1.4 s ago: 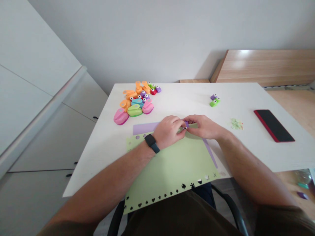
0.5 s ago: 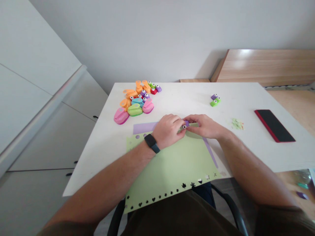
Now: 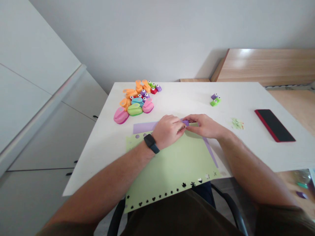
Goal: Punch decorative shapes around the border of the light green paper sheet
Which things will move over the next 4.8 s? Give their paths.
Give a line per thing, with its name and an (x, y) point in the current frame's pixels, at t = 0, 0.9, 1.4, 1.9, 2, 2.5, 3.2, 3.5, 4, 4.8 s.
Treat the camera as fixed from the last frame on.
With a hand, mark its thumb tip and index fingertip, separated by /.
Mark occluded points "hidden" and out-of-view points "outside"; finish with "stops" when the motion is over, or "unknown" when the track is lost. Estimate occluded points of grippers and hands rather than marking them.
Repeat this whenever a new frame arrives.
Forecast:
small purple paper punch with googly eye: (186, 124) (186, 124) (185, 124) (186, 122) (187, 122) (191, 114) (194, 112) (197, 110) (200, 109) (221, 111)
left hand: (185, 128)/(184, 128) (183, 128)/(183, 127) (181, 128)/(181, 123) stops
right hand: (187, 128)/(182, 123) (188, 127)/(182, 124) (187, 128)/(182, 122) (190, 126)/(184, 121) (190, 126)/(184, 121) (193, 118)/(189, 112) (197, 108)/(193, 112) (199, 104)/(194, 110) (202, 101)/(197, 111) (220, 107)/(224, 115)

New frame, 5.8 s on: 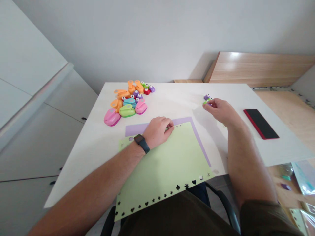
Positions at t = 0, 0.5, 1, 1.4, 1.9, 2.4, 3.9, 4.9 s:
small purple paper punch with googly eye: (211, 104) (203, 106) (204, 105) (205, 105) (202, 105) stops
small purple paper punch with googly eye: (153, 88) (153, 88) (153, 88) (153, 88) (153, 88) (153, 88) (184, 122) (183, 126)
right hand: (204, 106)/(207, 108) (202, 108)/(202, 106) (203, 104)/(203, 103) (201, 102)/(203, 100) (164, 108)/(164, 101) (150, 91)/(154, 89) (185, 126)/(178, 118) (183, 131)/(178, 125)

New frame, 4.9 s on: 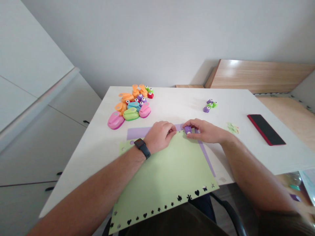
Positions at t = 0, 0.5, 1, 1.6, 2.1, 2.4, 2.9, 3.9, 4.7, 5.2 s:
small purple paper punch with googly eye: (188, 130) (188, 130) (188, 130) (188, 129) (188, 129) (191, 126) (197, 119) (209, 118) stops
right hand: (188, 136)/(183, 129) (188, 135)/(183, 129) (188, 134)/(184, 130) (188, 134)/(184, 131) (188, 134)/(184, 129) (191, 131)/(187, 126) (196, 118)/(194, 119) (208, 110)/(210, 123) (206, 113)/(206, 118) (206, 114)/(207, 115)

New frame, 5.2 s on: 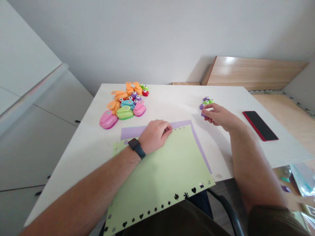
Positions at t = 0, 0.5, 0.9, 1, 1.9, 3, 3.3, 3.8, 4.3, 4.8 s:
small purple paper punch with googly eye: (204, 115) (207, 113) (206, 111) (207, 111) (209, 111) (205, 110) stops
right hand: (202, 111)/(203, 113) (204, 112)/(206, 114) (203, 107)/(205, 110) (204, 108)/(205, 111) (207, 105)/(209, 112) (208, 107)/(208, 108) (210, 107)/(211, 109) (210, 110)/(209, 106) (205, 108)/(205, 106) (193, 108)/(193, 105)

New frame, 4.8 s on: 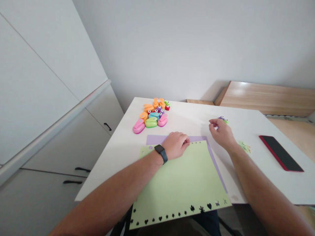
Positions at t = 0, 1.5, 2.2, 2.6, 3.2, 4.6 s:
small red paper punch with googly eye: (167, 108) (206, 129) (209, 137) (208, 137) (208, 136) (205, 142)
right hand: (210, 125)/(209, 122) (206, 131)/(205, 125) (209, 143)/(205, 135) (209, 143)/(206, 135) (208, 142)/(205, 133) (205, 147)/(202, 142)

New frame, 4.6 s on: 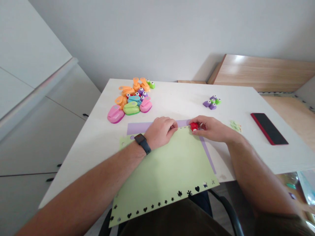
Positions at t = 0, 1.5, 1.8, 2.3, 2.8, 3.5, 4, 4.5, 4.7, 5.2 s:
small red paper punch with googly eye: (194, 127) (195, 127) (195, 127) (194, 126) (194, 126) (194, 126) (195, 126) (197, 124) (198, 123) (200, 120)
right hand: (194, 132)/(191, 127) (194, 131)/(192, 129) (194, 131)/(192, 129) (193, 130)/(191, 129) (193, 130)/(191, 128) (195, 131)/(191, 128) (196, 131)/(191, 126) (198, 129)/(194, 125) (199, 129)/(195, 125) (200, 125)/(196, 121)

